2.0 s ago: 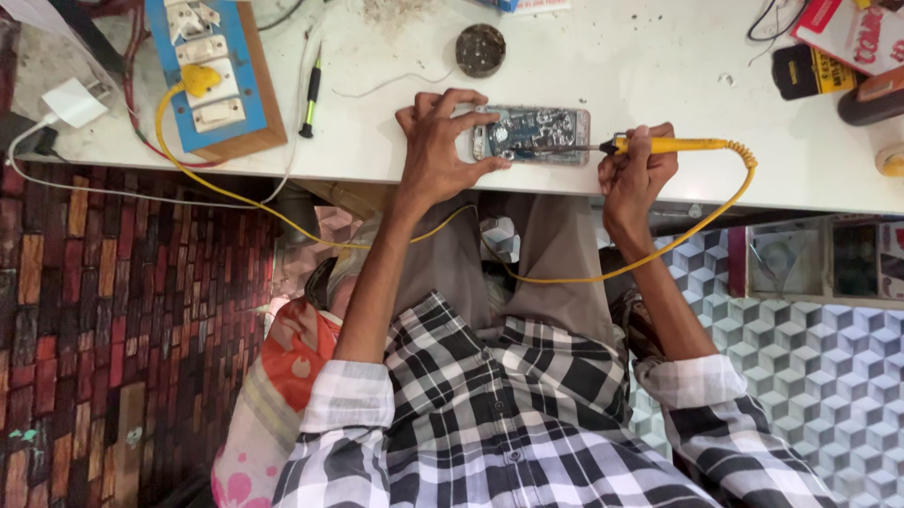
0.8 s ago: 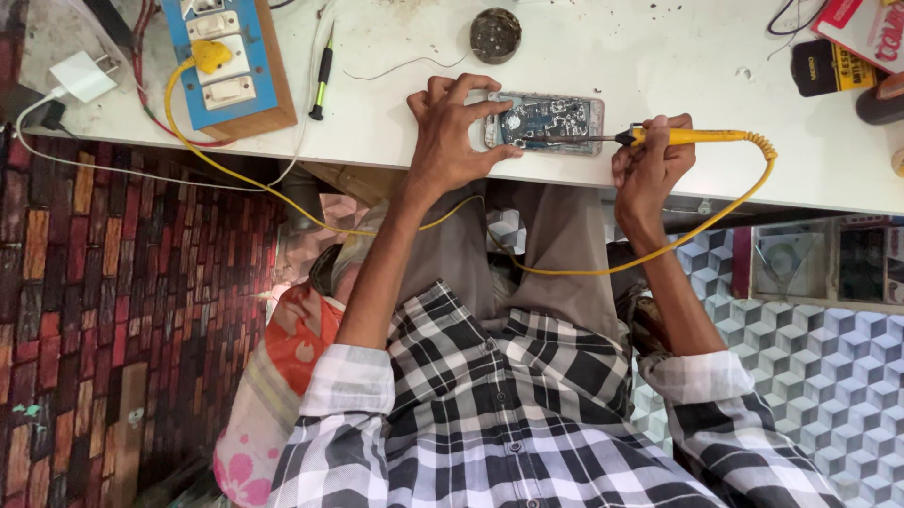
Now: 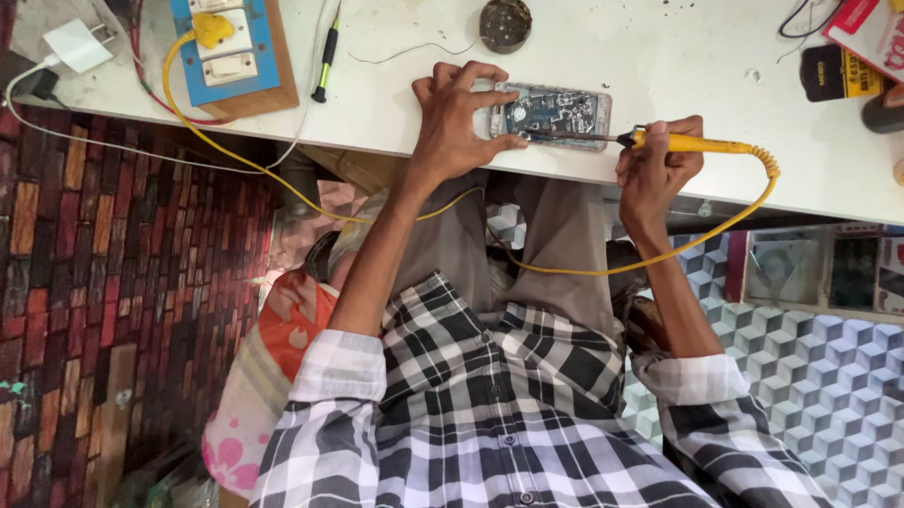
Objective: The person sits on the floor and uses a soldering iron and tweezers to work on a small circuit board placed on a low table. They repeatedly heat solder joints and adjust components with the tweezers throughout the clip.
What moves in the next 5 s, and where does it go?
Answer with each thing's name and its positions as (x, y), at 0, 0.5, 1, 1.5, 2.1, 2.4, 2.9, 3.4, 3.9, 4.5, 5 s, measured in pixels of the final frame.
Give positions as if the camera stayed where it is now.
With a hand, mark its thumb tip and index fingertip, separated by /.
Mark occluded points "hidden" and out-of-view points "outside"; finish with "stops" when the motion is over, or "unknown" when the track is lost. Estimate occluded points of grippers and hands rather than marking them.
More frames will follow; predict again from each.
yellow soldering iron: (664, 141) (659, 145) (656, 149) (661, 152) (663, 149) (662, 149) (667, 149) (663, 152) (673, 153) (677, 155) (676, 162)
black and green screwdriver: (328, 59) (328, 59) (328, 59) (328, 59) (328, 59) (328, 59) (328, 59) (328, 59) (328, 59) (328, 59) (349, 63)
left hand: (523, 153)/(514, 101) (518, 153)/(511, 103) (518, 151)/(511, 100) (517, 148)/(510, 98) (518, 148)/(510, 100) (518, 150)/(511, 102) (514, 147)/(509, 100) (461, 76)/(466, 53) (455, 208)/(467, 190) (355, 120)/(329, 98) (352, 111)/(328, 93)
right hand: (662, 123)/(658, 137) (649, 130)/(651, 139) (645, 136)/(649, 142) (648, 134)/(654, 143) (653, 131)/(656, 143) (653, 131)/(658, 143) (658, 129)/(663, 142) (657, 133)/(656, 145) (666, 136)/(662, 149) (673, 140)/(666, 150) (670, 146)/(658, 158)

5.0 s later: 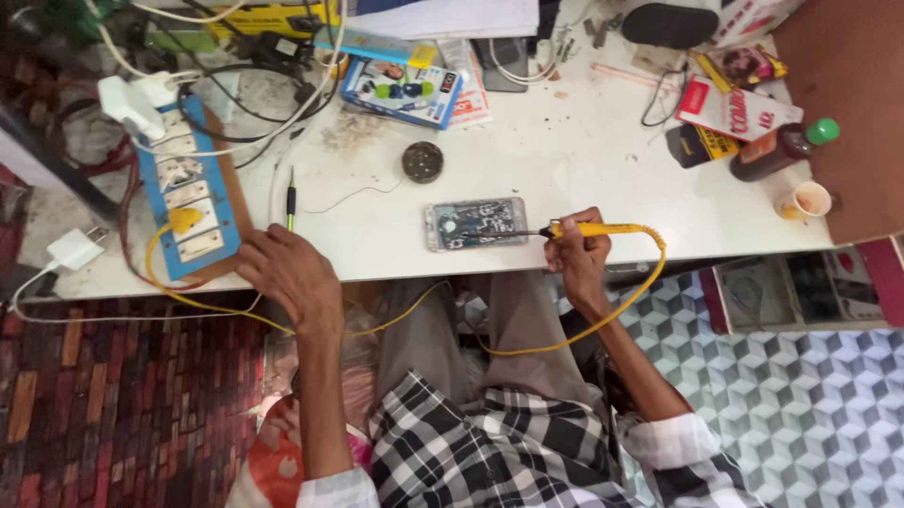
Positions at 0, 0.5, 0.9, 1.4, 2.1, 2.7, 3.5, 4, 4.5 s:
black and green screwdriver: (291, 205) (328, 239) (377, 228) (340, 209) (325, 206) (309, 203) stops
metal tweezers: hidden hidden hidden hidden hidden (369, 205) (412, 205) (416, 198) (417, 194)
blue printed box: (401, 89) (401, 89) (401, 89) (401, 89) (400, 82) (397, 120) stops
left hand: (298, 243)/(275, 234) (296, 242)/(295, 230) (353, 224)/(361, 208) (362, 245)/(373, 223) (361, 125)/(363, 100) (342, 210)/(341, 214) (397, 190)/(399, 191) (418, 194)/(414, 184) (418, 193)/(426, 185)

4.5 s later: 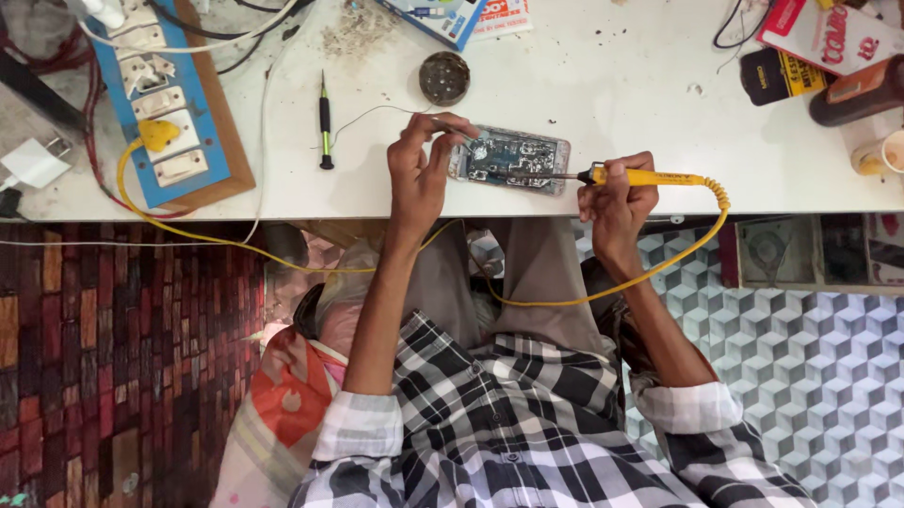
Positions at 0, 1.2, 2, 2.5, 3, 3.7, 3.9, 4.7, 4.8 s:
metal tweezers: (452, 128) (415, 160) (422, 154) (431, 158) stops
left hand: (454, 127)/(464, 119) (415, 161)/(419, 146) (423, 154)/(431, 140) (435, 156)/(443, 140) (439, 155)/(449, 151) (439, 157)/(449, 144) (443, 154)/(453, 144) (439, 157)/(451, 152) (439, 157)/(447, 154)

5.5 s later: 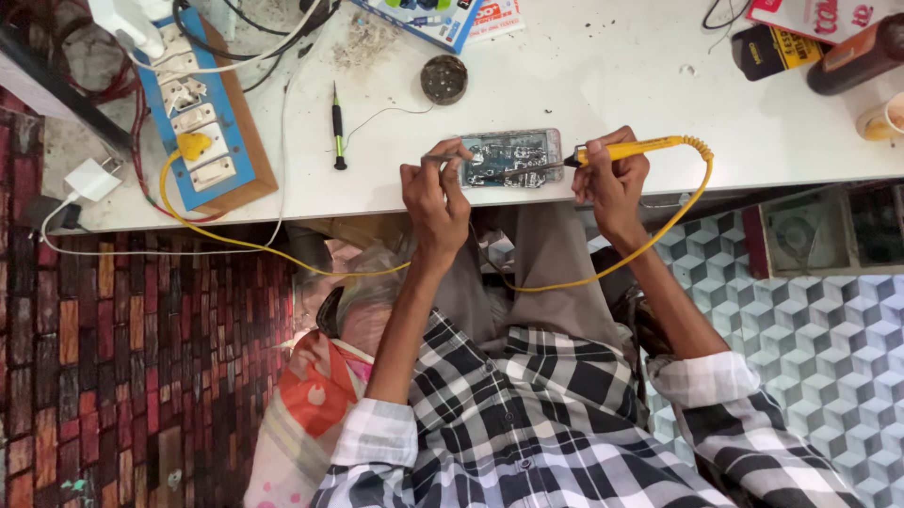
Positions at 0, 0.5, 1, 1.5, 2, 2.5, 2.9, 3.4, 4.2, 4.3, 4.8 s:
yellow soldering iron: (607, 152) (606, 151) (605, 151) (611, 151) (606, 151) (606, 151) (606, 150) (605, 149) (637, 139) (632, 139) (619, 140)
opened phone with circuit board: (508, 158) (508, 158) (504, 153) (495, 158) (490, 169) stops
metal tweezers: (452, 158) (457, 141) (440, 142) (442, 138) (442, 136) (440, 139) (440, 138) (442, 139) (436, 140) (435, 140) (433, 133)
left hand: (452, 160)/(457, 146) (460, 144)/(467, 129) (445, 143)/(453, 130) (446, 142)/(457, 135) (446, 139)/(458, 136) (447, 140)/(458, 140) (448, 139)/(457, 138) (450, 141)/(459, 141) (444, 140)/(452, 137) (444, 140)/(452, 137) (441, 136)/(447, 129)
right hand: (595, 141)/(595, 153) (592, 140)/(593, 151) (592, 140)/(591, 152) (603, 138)/(598, 150) (599, 138)/(598, 152) (596, 139)/(597, 151) (598, 138)/(598, 150) (594, 138)/(595, 147) (639, 119)/(621, 136) (628, 118)/(618, 135) (608, 125)/(604, 139)

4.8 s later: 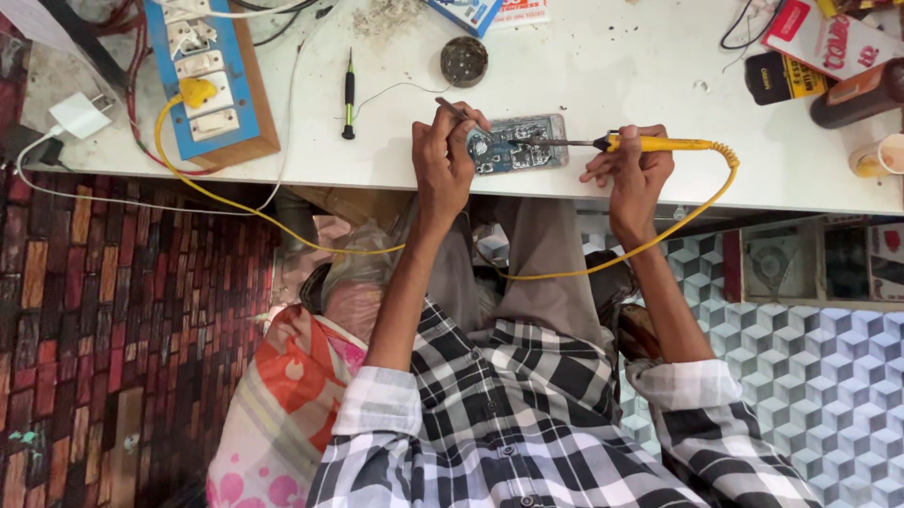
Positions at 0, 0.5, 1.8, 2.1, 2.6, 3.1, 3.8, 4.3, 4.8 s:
yellow soldering iron: (638, 143) (644, 144) (657, 165) (666, 156) (664, 172) (651, 157) stops
metal tweezers: (459, 113) (461, 119) (491, 123) (486, 129) (489, 132) (474, 116) (470, 115) stops
left hand: (467, 117)/(474, 111) (466, 122)/(476, 120) (493, 128)/(500, 135) (485, 134)/(496, 128) (495, 134)/(501, 134) (484, 119)/(490, 123) stops
right hand: (631, 126)/(624, 141) (638, 129)/(629, 142) (640, 161)/(642, 154) (656, 149)/(650, 151) (659, 157)/(652, 165) (646, 142)/(638, 154) stops

